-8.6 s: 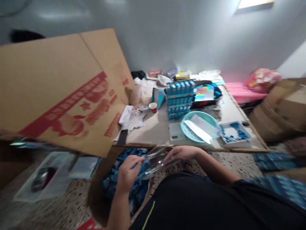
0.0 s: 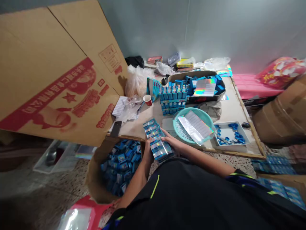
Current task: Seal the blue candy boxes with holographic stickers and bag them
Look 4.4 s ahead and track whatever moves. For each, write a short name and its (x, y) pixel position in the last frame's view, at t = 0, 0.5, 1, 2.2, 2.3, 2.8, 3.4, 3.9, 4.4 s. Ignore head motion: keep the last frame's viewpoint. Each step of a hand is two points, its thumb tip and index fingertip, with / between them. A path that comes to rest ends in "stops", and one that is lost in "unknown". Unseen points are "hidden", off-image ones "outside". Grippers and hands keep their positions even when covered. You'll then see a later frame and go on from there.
strip of blue candy boxes: (157, 140) (154, 142) (144, 136) (138, 129) stops
clear plastic bag: (157, 140) (154, 142) (144, 136) (138, 129) stops
clear plastic bag: hidden hidden (140, 123) (129, 121) (129, 121) (118, 126) (129, 146) (122, 142) (128, 147)
right hand: (161, 139)/(159, 129) (159, 136)/(158, 135) (150, 139)/(157, 135) (150, 131)/(153, 131) (151, 133)/(154, 133) (147, 121)/(147, 116) (137, 135)/(135, 140) (127, 138)/(136, 138) (127, 138)/(134, 139)

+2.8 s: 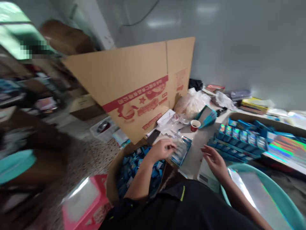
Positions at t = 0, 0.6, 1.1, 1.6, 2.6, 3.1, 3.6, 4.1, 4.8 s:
clear plastic bag: (178, 147) (181, 180) (172, 165) (175, 175) (174, 155) (168, 157) (172, 161) (176, 157) (177, 150)
left hand: (175, 148)/(177, 148) (168, 175)/(171, 175) (164, 158)/(160, 156) (175, 166)/(176, 161) (188, 177)/(188, 166) (182, 175)/(184, 167) (184, 185)/(186, 177) (175, 175)/(176, 160) (164, 155)/(164, 149)
right hand: (202, 155)/(202, 146) (190, 168)/(182, 168) (178, 164)/(183, 167) (177, 162)/(180, 165) (183, 160)/(180, 155) (172, 166)/(168, 156) (170, 154)/(168, 143) (174, 158)/(166, 156) (175, 162)/(169, 153)

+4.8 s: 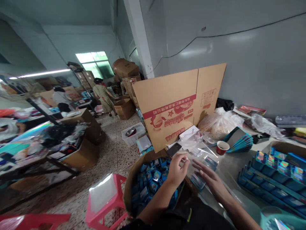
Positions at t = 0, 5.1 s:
clear plastic bag: (203, 160) (253, 148)
left hand: (189, 162)/(189, 156) (249, 140)/(264, 140)

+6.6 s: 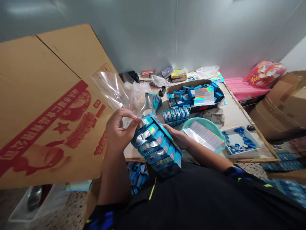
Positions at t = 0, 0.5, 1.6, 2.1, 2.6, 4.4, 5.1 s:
strip of blue candy boxes: (157, 146) (165, 143) (164, 138) (159, 137) (160, 137) (159, 142) (159, 140)
clear plastic bag: (117, 96) (143, 101) (154, 113) (157, 125) (159, 132) (159, 141) (159, 140)
left hand: (141, 119)/(136, 120) (146, 124)/(153, 120) (155, 142)/(148, 131) (157, 159)/(156, 144) (167, 158)/(159, 143) unknown
right hand: (168, 130)/(158, 128) (169, 125)/(165, 115) (173, 129)/(170, 119) (180, 162)/(172, 141) (170, 160)/(168, 137) (162, 150)/(163, 144) (174, 154)/(173, 152)

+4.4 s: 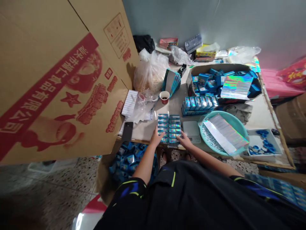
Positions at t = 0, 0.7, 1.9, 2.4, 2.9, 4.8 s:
clear plastic bag: hidden (151, 119) (198, 129) (191, 139) (177, 149) (175, 152)
right hand: (176, 137)/(177, 131) (188, 143)/(186, 141) (213, 140)/(207, 134) (193, 130)/(197, 138) (178, 144)/(179, 145) (160, 147)/(158, 149)

